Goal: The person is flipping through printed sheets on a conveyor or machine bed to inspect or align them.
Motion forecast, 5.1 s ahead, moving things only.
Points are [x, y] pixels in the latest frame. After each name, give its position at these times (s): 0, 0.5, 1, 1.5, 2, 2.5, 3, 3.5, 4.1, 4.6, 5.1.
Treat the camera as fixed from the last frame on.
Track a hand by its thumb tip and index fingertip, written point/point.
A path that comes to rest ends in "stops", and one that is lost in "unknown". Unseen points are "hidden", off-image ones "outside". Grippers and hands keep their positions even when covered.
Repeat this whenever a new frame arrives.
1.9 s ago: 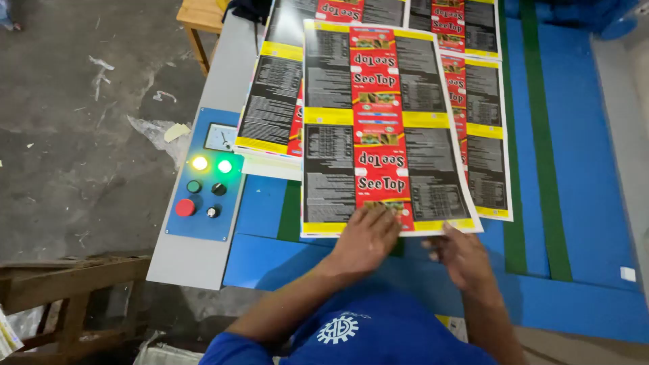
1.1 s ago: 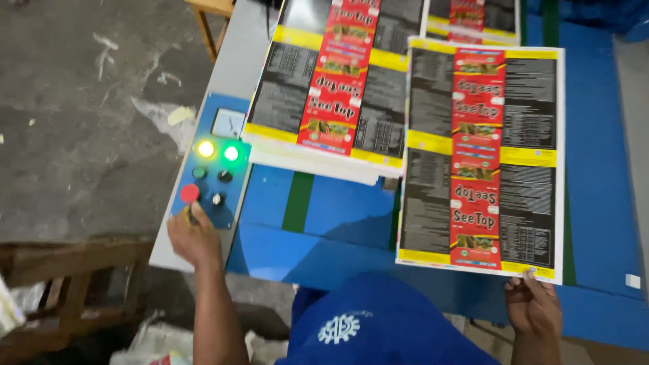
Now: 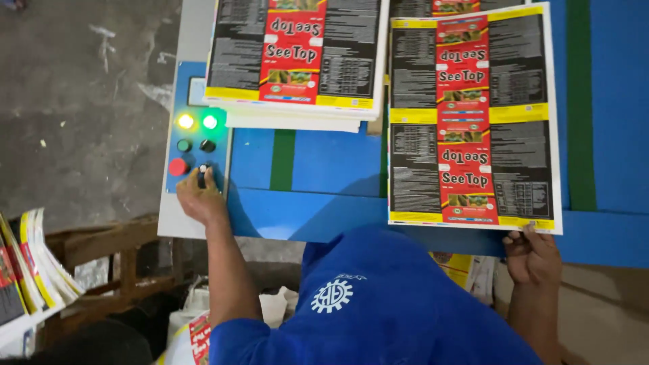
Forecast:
printed SeeTop sheet: [462, 116] [476, 110] [476, 110] [475, 112] [468, 98] [469, 72] [460, 30] stops
printed SeeTop sheet: [297, 15] [297, 15] [297, 15] [297, 15] [297, 15] outside outside outside [354, 49] [434, 68] [473, 104]
printed SeeTop sheet: hidden hidden hidden hidden hidden hidden [329, 90] [329, 90] [329, 90] [297, 9] [290, 5]
left hand: [208, 170]/[196, 171] [208, 177]/[195, 178] [206, 177]/[193, 177] [237, 143]/[223, 137] [311, 131]/[283, 89] [298, 123]/[286, 98] [280, 92]/[268, 101] [265, 64]/[260, 58] [383, 187]/[388, 167] [330, 146]/[323, 114] [293, 117]/[291, 108]
right hand: [528, 226]/[529, 221] [525, 223]/[526, 212] [524, 221]/[523, 213] [522, 221]/[520, 212] [503, 197]/[496, 196] [501, 159]/[493, 160] [495, 175]/[492, 166] [454, 174]/[448, 163] [419, 165]/[413, 161] [492, 185]/[491, 178] [514, 218]/[514, 210]

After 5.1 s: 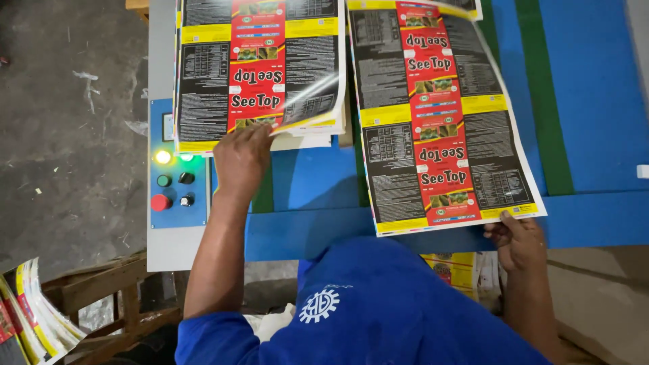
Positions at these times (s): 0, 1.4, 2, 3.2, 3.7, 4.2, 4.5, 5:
printed SeeTop sheet: [436, 109] [418, 42] [418, 42] [418, 42] [418, 42] hidden hidden hidden
printed SeeTop sheet: [258, 31] [262, 32] [333, 84] [429, 121] [432, 115] [423, 100] [419, 83] [415, 57]
printed SeeTop sheet: hidden [186, 96] [186, 96] [251, 42] [253, 44] [254, 44] [252, 46] [270, 59]
left hand: [272, 135]/[269, 127] [280, 140]/[284, 123] [345, 182]/[341, 158] [263, 139]/[258, 138] [264, 141]/[259, 140] [267, 142]/[261, 140] [264, 142]/[259, 139] [314, 168]/[314, 152]
right hand: [505, 213]/[505, 205] [456, 175]/[455, 165] [435, 171]/[432, 167] [507, 213]/[505, 206] [501, 210]/[498, 205] [486, 188]/[481, 188] [483, 163]/[478, 158] [451, 186]/[450, 171]

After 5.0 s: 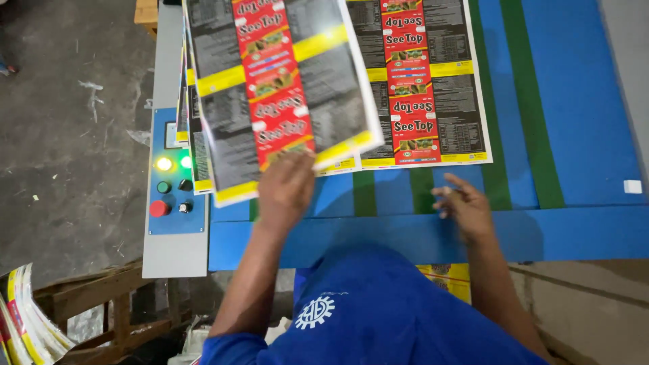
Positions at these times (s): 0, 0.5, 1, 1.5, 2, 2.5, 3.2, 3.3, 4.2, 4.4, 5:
printed SeeTop sheet: [269, 64] [310, 91] [398, 90] [428, 117] [421, 127] [417, 127] [408, 98] [408, 94] [396, 6] stops
printed SeeTop sheet: [200, 152] [200, 152] [261, 61] [247, 54] [248, 49] [248, 49] [248, 51] [248, 50] [306, 95] [343, 95] [420, 104]
left hand: [311, 171]/[311, 155] [350, 195]/[347, 173] [300, 185]/[288, 150] [246, 148]/[246, 140] [253, 139]/[249, 136] [256, 141]/[253, 135] [258, 144]/[254, 140] [256, 145]/[252, 141] [352, 200]/[346, 174] [300, 158]/[294, 140] [284, 150]/[264, 123]
right hand: [446, 191]/[445, 177] [421, 175]/[415, 170] [496, 192]/[491, 191] [516, 216]/[509, 209] [499, 218]/[494, 215] [495, 218]/[491, 215] [483, 177]/[476, 176] [484, 174]/[478, 173] [418, 175]/[411, 173] [452, 183]/[448, 179] [507, 211]/[505, 203]

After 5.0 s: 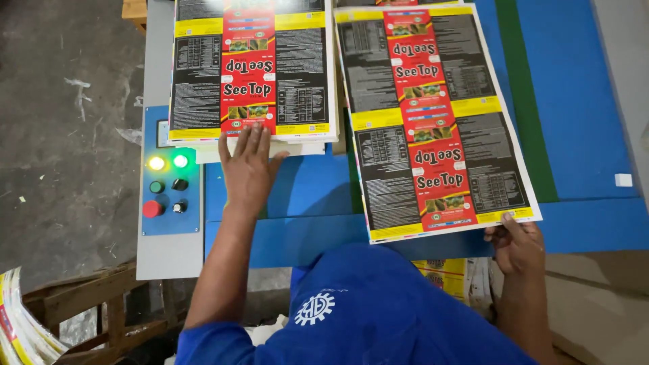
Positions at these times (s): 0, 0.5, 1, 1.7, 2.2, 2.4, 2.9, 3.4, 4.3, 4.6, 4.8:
printed SeeTop sheet: [426, 112] [426, 134] [427, 133] [414, 115] [410, 86] [402, 36] stops
printed SeeTop sheet: [248, 23] [254, 24] [250, 26] [267, 48] [263, 51] [265, 55] [320, 98] [396, 101] [425, 128] stops
printed SeeTop sheet: hidden hidden hidden hidden hidden hidden [207, 50] [207, 50] [250, 32] [256, 37] [270, 54]
left hand: [285, 155]/[264, 128] [272, 137]/[260, 127] [232, 81]/[212, 99] [273, 152]/[272, 146] [263, 152]/[264, 145] [270, 157]/[270, 147] [371, 204]/[367, 184] [283, 152]/[266, 125] [252, 123]/[249, 126] [250, 125]/[249, 130] [284, 153]/[279, 154]
right hand: [507, 215]/[504, 207] [502, 223]/[498, 219] [498, 222]/[496, 215] [480, 204]/[477, 198] [477, 171]/[469, 170] [469, 189]/[468, 179] [402, 179]/[397, 173] [473, 195]/[470, 195] [495, 217]/[494, 212] stops

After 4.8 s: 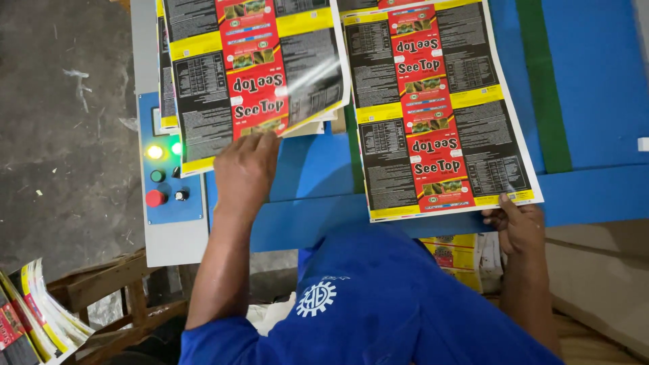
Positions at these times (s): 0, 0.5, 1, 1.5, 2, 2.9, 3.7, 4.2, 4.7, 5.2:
printed SeeTop sheet: [425, 104] [411, 94] [407, 53] [407, 53] [407, 53] [407, 53] [407, 53] hidden hidden hidden
printed SeeTop sheet: [249, 33] [248, 32] [248, 38] [293, 70] [362, 73] [423, 108] [426, 108] [416, 87] [402, 8] [402, 8]
printed SeeTop sheet: hidden hidden hidden [183, 33] [183, 33] [236, 10] [222, 11] [241, 23] [241, 26] [294, 79]
left hand: [277, 140]/[271, 141] [277, 141]/[271, 144] [272, 147]/[269, 142] [359, 183]/[357, 172] [284, 131]/[279, 117] [271, 123]/[257, 109] [225, 63]/[199, 83] [270, 134]/[266, 140] [245, 126]/[243, 119] [372, 191]/[368, 174]
right hand: [502, 196]/[500, 192] [487, 179]/[483, 175] [487, 168]/[487, 159] [399, 163]/[390, 159] [476, 164]/[474, 157] [512, 197]/[508, 190] [510, 194]/[507, 188] [496, 173]/[491, 168] [496, 168]/[498, 160] [403, 166]/[398, 155]

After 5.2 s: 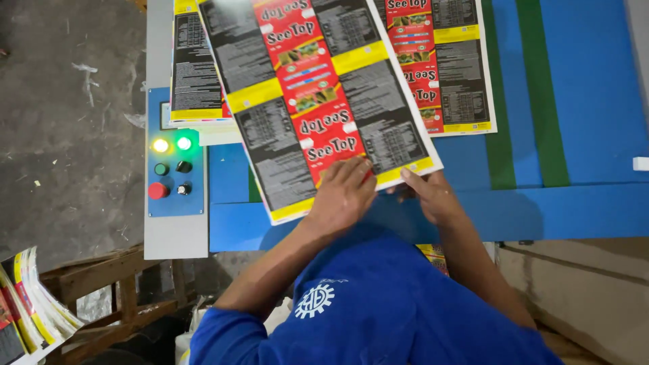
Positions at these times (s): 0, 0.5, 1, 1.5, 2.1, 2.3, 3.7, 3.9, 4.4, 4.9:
black and silver control knob: [184, 190] [184, 190] [184, 190] [184, 190] [184, 190] [184, 190] [184, 190] [184, 190] [184, 190] [151, 172]
printed SeeTop sheet: [305, 77] [388, 78] [435, 99] [430, 113] [442, 113] [445, 113] [416, 56] [416, 56] [416, 56] hidden
printed SeeTop sheet: [195, 46] [195, 46] [195, 46] [247, 11] [255, 16] [263, 17] [258, 38] [288, 67] [355, 71] [406, 81]
left hand: [374, 194]/[370, 177] [286, 135]/[282, 117] [279, 131]/[264, 110] [245, 94]/[239, 102] [248, 89]/[243, 95] [268, 104]/[262, 111] [268, 141]/[267, 131] [341, 172]/[340, 161] [223, 166]/[220, 166] [167, 164]/[154, 173]
right hand: [405, 172]/[399, 160] [483, 175]/[481, 165] [510, 200]/[509, 189] [503, 204]/[503, 196] [516, 199]/[516, 191] [521, 199]/[520, 193] [472, 157]/[468, 149] [423, 168]/[418, 154] [446, 175]/[444, 173] [480, 188]/[477, 186]

